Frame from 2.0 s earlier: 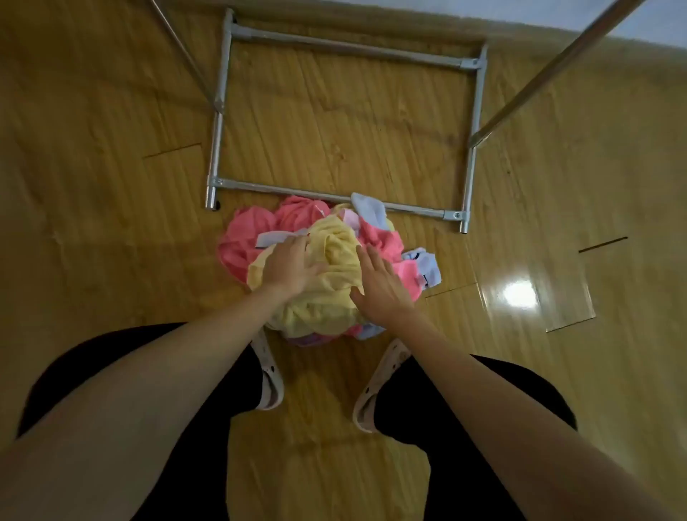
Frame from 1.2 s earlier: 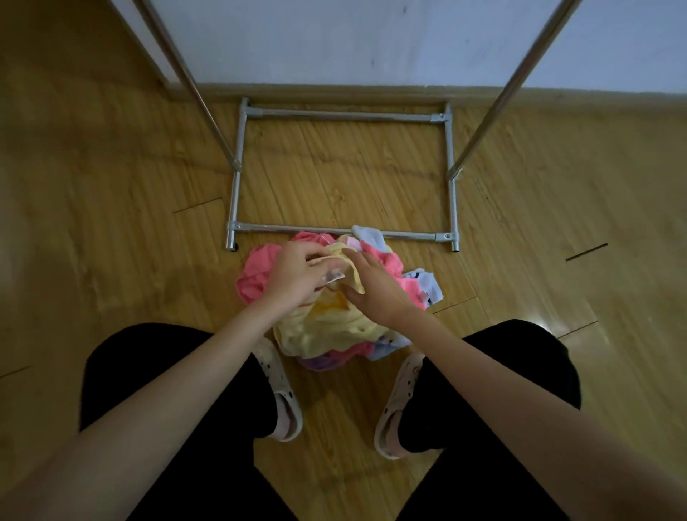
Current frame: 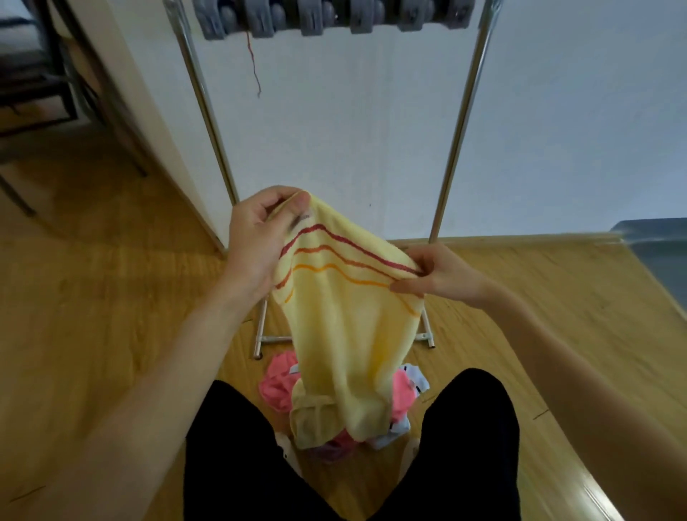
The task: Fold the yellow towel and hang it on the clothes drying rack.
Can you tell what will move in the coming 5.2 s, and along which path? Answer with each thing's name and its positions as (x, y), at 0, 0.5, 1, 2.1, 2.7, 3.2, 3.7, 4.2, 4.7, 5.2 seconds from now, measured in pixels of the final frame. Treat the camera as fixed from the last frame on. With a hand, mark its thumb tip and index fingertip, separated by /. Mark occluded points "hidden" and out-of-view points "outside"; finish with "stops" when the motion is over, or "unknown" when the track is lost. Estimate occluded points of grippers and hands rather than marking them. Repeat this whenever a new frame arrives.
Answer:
yellow towel with red and orange stripes: (346, 320) (331, 324) (336, 347) (330, 357) (329, 322) (304, 294) (354, 290) (358, 316) (358, 336) (338, 342)
left hand: (306, 195)/(311, 197) (264, 186)/(267, 189) (290, 255)/(299, 248) (331, 281)/(323, 287) (271, 230)/(273, 226) (271, 168)/(273, 151) (273, 193)/(273, 181) (320, 241)/(328, 234) (325, 289)/(337, 288) (335, 285)/(363, 272)
right hand: (390, 288)/(404, 282) (409, 297)/(413, 289) (392, 282)/(383, 273) (358, 293)/(355, 291) (392, 245)/(389, 245) (408, 194)/(411, 193) (393, 176)/(383, 173) (422, 191)/(415, 187) (394, 205)/(385, 201) (370, 218)/(358, 214)

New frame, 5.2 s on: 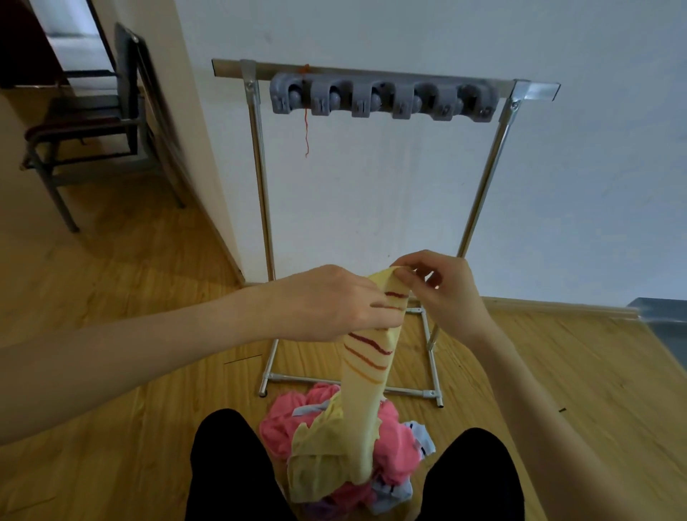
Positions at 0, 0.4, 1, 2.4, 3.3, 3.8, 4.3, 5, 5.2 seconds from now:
yellow towel with red and orange stripes: (366, 378) (358, 373) (355, 369) (392, 338) (384, 347) (445, 300) (503, 204) (509, 122) (507, 126)
left hand: (365, 326)/(393, 318) (381, 290)/(376, 291) (384, 270)/(375, 271) (363, 344)/(365, 344) (399, 316)/(397, 323) (405, 286)/(417, 293) (435, 204)/(463, 192) (462, 97)/(481, 65) (465, 100)/(488, 70)
right hand: (400, 271)/(390, 268) (391, 279)/(385, 272) (393, 280)/(383, 264) (494, 276)/(493, 270) (398, 336)/(398, 338) (495, 299)/(490, 289) (535, 219)/(500, 221) (550, 110)/(535, 97) (539, 113)/(527, 103)

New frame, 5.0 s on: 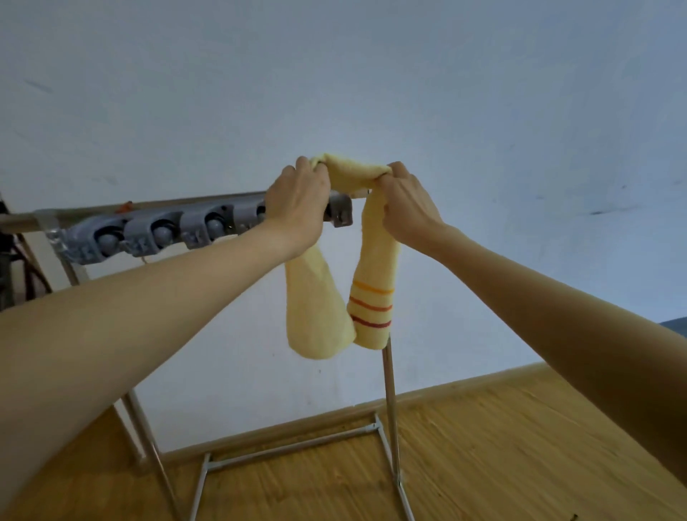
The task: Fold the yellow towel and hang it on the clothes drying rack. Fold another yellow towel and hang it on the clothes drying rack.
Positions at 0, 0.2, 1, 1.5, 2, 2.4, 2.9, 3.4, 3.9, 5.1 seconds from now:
yellow towel with red and orange stripes: (349, 231) (348, 236) (332, 297) (342, 304) (338, 318) (319, 311) stops
left hand: (302, 209)/(312, 175) (308, 212)/(322, 178) (328, 277)/(339, 233) (346, 313)/(320, 285) (333, 369)/(332, 356) (326, 432)/(324, 401) outside outside outside outside
right hand: (402, 205)/(384, 195) (393, 210)/(378, 202) (378, 266)/(364, 237) (376, 314)/(384, 311) (371, 352)/(379, 352) (379, 409)/(380, 384) outside outside outside outside

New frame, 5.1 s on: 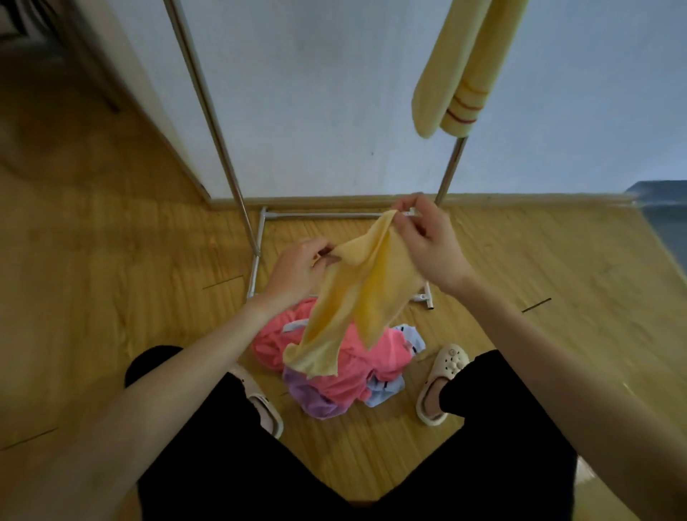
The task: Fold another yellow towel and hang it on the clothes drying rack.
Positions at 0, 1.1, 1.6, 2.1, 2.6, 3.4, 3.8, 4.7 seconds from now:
plain yellow towel: (354, 288) (344, 264) (326, 275) (313, 267) (299, 271) (309, 263) (339, 233) (387, 270)
left hand: (336, 258)/(340, 258) (317, 234)/(317, 234) (285, 182)/(291, 177) (282, 155)/(288, 150) (271, 162)/(278, 152) (238, 153)/(241, 149) (232, 68)/(229, 80) (344, 157)/(438, 154)
right hand: (399, 215)/(393, 214) (438, 149)/(435, 149) (380, 243)/(373, 231) (388, 226)/(379, 217) (350, 263)/(333, 258) (378, 223)/(381, 220) (431, 121)/(434, 113) (487, 111)/(486, 84)

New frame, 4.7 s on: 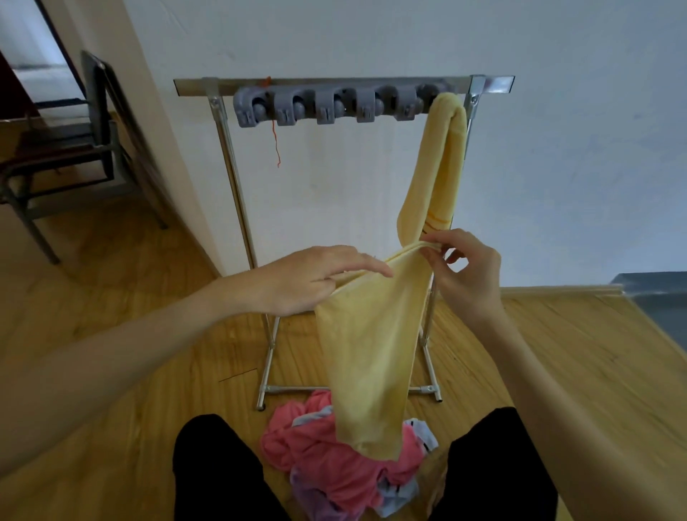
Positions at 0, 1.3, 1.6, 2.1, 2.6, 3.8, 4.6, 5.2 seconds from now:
plain yellow towel: (370, 349) (369, 362) (364, 357) (377, 325) (375, 317) (357, 334) (401, 303) (449, 149)
left hand: (340, 280)/(393, 278) (384, 280)/(373, 275) (385, 271)/(369, 271) (408, 206)/(391, 203) (364, 269)/(339, 210) (384, 304)/(378, 313) (380, 294)/(392, 277) (412, 159)/(430, 134)
right hand: (426, 249)/(420, 237) (392, 271)/(389, 263) (396, 268)/(388, 258) (410, 210)/(407, 190) (399, 219)/(392, 204) (421, 362)/(416, 348) (456, 282)/(460, 284) (511, 140)/(472, 143)

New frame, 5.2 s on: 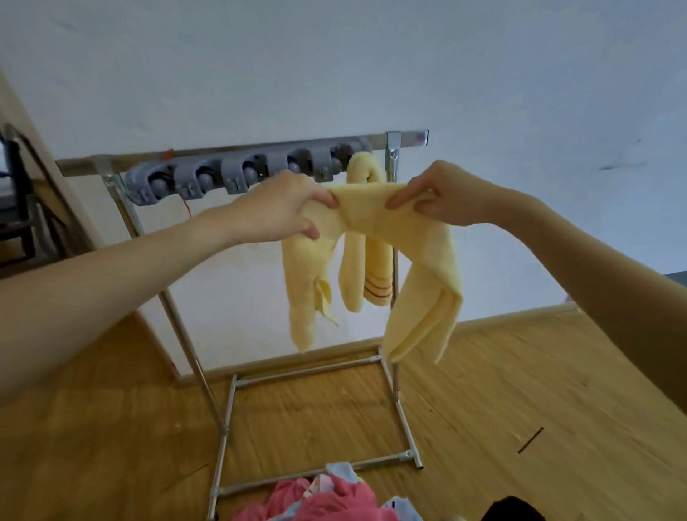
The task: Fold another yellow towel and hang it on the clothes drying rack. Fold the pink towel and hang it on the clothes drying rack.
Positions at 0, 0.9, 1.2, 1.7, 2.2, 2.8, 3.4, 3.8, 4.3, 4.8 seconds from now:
plain yellow towel: (367, 212) (383, 138) (377, 158) (358, 205) (346, 203) (347, 282) stops
pink towel: (338, 503) (338, 503) (338, 503) (338, 503) (338, 503) (338, 503) (338, 503) outside outside (314, 496)
left hand: (322, 232)/(339, 202) (338, 163)/(356, 145) (345, 188)/(360, 165) (353, 231)/(348, 190) (321, 273)/(308, 272) (342, 344)/(335, 319) (319, 509)/(319, 496) (334, 515)/(329, 520) (281, 469)/(282, 480) (292, 431)/(299, 429)
right hand: (426, 201)/(386, 207) (412, 164)/(401, 156) (414, 187)/(398, 175) (397, 233)/(396, 198) (398, 276)/(398, 280) (386, 337)/(387, 323) (364, 518)/(354, 498) (360, 510)/(352, 507) (372, 499)/(374, 505) (325, 399)/(324, 412)

